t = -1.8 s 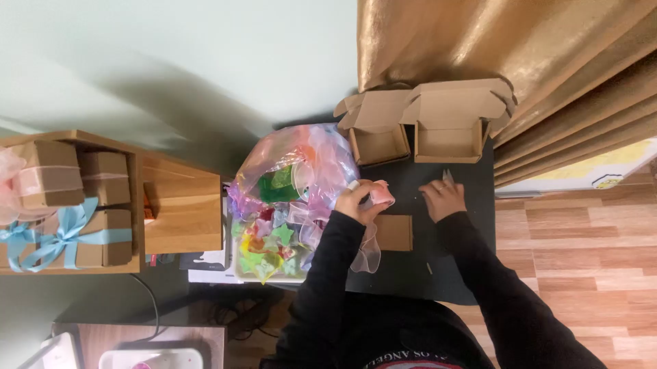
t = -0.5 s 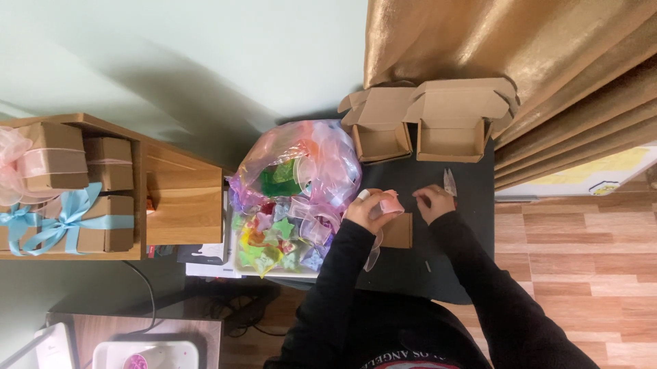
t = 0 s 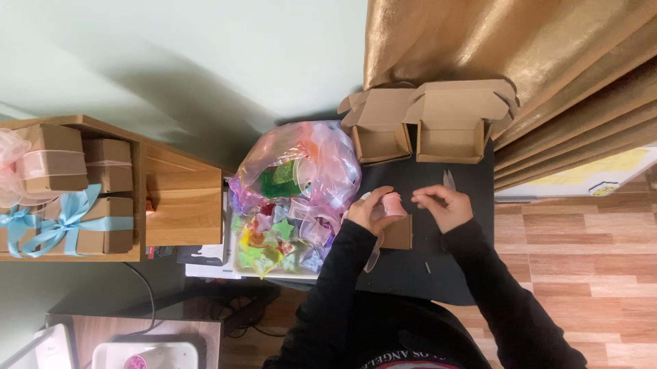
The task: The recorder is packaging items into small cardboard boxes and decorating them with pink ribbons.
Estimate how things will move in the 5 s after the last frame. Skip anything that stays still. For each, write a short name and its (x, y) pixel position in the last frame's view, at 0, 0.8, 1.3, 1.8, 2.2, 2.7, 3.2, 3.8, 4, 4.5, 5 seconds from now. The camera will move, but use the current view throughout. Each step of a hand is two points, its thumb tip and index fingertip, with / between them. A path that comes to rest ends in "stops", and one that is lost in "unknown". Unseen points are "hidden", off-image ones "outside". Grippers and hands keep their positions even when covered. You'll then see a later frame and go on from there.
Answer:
pink ribbon roll: (392, 205) (396, 208) (395, 209) (397, 207) (399, 202) (412, 190) (428, 185) stops
sheer pink ribbon strip: (374, 253) (374, 253) (374, 253) (374, 253) (374, 253) (374, 253) (374, 253) (367, 239) (362, 236) (368, 244) (417, 248)
left hand: (399, 217)/(391, 189) (401, 217)/(393, 195) (402, 218)/(395, 198) (400, 217)/(396, 195) (402, 211)/(394, 189) (412, 192)/(399, 184) (413, 191)/(401, 173) (361, 222)/(360, 214) (356, 222)/(351, 212) (366, 210)/(371, 198) (365, 198)/(368, 183)
right hand: (420, 197)/(416, 193) (404, 204)/(405, 205) (400, 209)/(403, 207) (406, 208)/(410, 205) (416, 199)/(413, 190) (419, 189)/(415, 182) (428, 186)/(429, 179) (399, 224)/(405, 219) (369, 237)/(380, 220) (383, 243)/(384, 237) (436, 237)/(440, 232)

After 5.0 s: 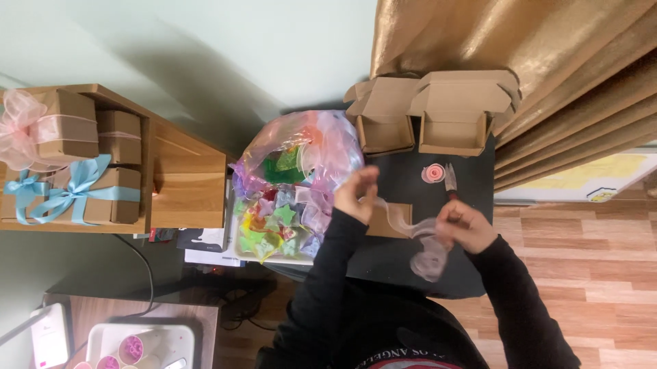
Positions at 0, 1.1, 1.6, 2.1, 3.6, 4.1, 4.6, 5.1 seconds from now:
sheer pink ribbon strip: (421, 234) (438, 236) (438, 260) (439, 264) (458, 221) (429, 158) (431, 171) (432, 193)
small closed cardboard box: (390, 220) (398, 219) (408, 222) (406, 222) (409, 250) stops
left hand: (370, 187)/(374, 172) (376, 207)/(403, 209) (387, 222)/(390, 211) (387, 224)/(384, 209) (381, 202)/(392, 196) (445, 216)/(478, 202) (441, 196)/(469, 138) (408, 198)/(403, 201)
right hand: (439, 228)/(443, 224) (448, 216)/(444, 206) (422, 217)/(422, 221) (417, 227)/(423, 217) (484, 216)/(480, 184) (427, 182)/(420, 172) (408, 213)/(400, 195) (425, 174)/(408, 183)

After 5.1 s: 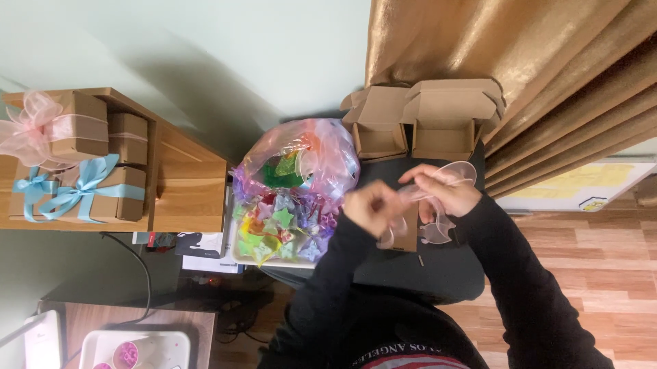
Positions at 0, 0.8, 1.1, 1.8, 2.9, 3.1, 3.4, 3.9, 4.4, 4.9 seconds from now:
sheer pink ribbon strip: (426, 195) (419, 200) (398, 210) (399, 218) (399, 226) (396, 225) (396, 226) (403, 227) (407, 231) (400, 232)
small closed cardboard box: (401, 230) (401, 230) (401, 230) (401, 230) (401, 230) (401, 230) (397, 205) (405, 214) (416, 213) (406, 212)
left hand: (403, 199)/(398, 203) (399, 209)/(404, 184) (338, 193)/(337, 184) (324, 208)/(307, 193) (365, 217)/(359, 220) (356, 218)/(351, 223) (352, 219)/(347, 222) (387, 195)/(382, 207) (403, 194)/(398, 195) (391, 214)/(393, 196)
right hand: (419, 177)/(403, 186) (420, 208)/(407, 207) (457, 196)/(450, 214) (487, 203)/(482, 202) (431, 229)/(432, 228) (435, 227)/(437, 229) (438, 226)/(441, 231) (436, 244)/(437, 248) (412, 263)/(407, 268) (417, 252)/(412, 254)

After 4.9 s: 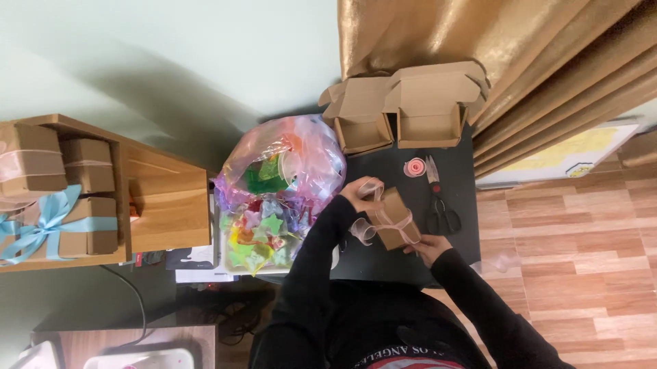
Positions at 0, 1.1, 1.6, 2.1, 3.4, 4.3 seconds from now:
sheer pink ribbon strip: (392, 223) (385, 223) (391, 234) (399, 217) (388, 199) (391, 223)
small closed cardboard box: (392, 219) (369, 237) stops
left hand: (381, 207)/(382, 188) (358, 225)/(357, 219) (379, 232)/(377, 219) (384, 218)/(396, 207) (372, 200)/(376, 197) (376, 224)/(371, 194)
right hand: (411, 241)/(407, 243) (424, 228)/(425, 219) (410, 232)/(395, 222) (395, 181)/(392, 185) (373, 201)/(370, 232) (388, 221)/(383, 219)

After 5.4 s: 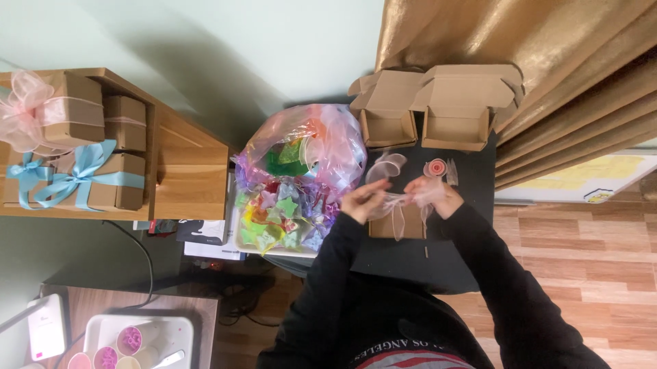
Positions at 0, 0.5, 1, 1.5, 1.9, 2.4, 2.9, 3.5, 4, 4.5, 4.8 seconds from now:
sheer pink ribbon strip: (398, 200) (400, 213) (400, 217) (398, 219) (398, 219) (398, 217) (401, 220) (400, 218) (400, 213) (410, 213) (403, 214)
left hand: (384, 198)/(385, 183) (336, 210)/(340, 206) (322, 211)/(328, 208) (348, 213)/(339, 202) (374, 217)/(376, 203) (369, 213)/(366, 210) (376, 217)/(370, 227) (355, 212)/(351, 219) (373, 213)/(375, 222) (397, 209)/(400, 212) (382, 205)/(385, 211)
right hand: (420, 187)/(407, 191) (456, 195)/(458, 199) (464, 202)/(470, 211) (447, 202)/(458, 192) (422, 228)/(405, 209) (425, 213)/(420, 207) (422, 220)/(420, 219) (434, 215)/(444, 227) (431, 200)/(425, 207) (429, 204)/(418, 209) (430, 204)/(419, 208)

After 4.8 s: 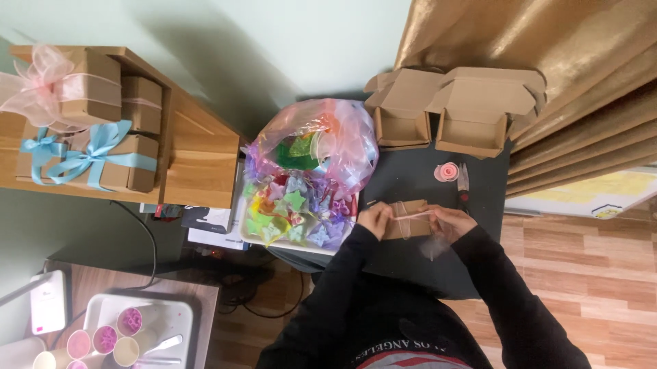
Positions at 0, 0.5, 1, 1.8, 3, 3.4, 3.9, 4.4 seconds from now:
left hand: (387, 206)/(389, 213) (389, 207)/(385, 211) (393, 212)/(396, 204) (397, 216)/(397, 210) (402, 220)/(397, 203) (401, 212)/(396, 210) (410, 226)/(405, 219) (406, 227)/(403, 220)
right hand: (436, 208)/(424, 211) (429, 211)/(423, 224) (415, 210)/(404, 209) (414, 212)/(416, 208) (406, 215)/(394, 210) (406, 216)/(400, 209) (410, 213)/(416, 216) (409, 216)/(419, 219)

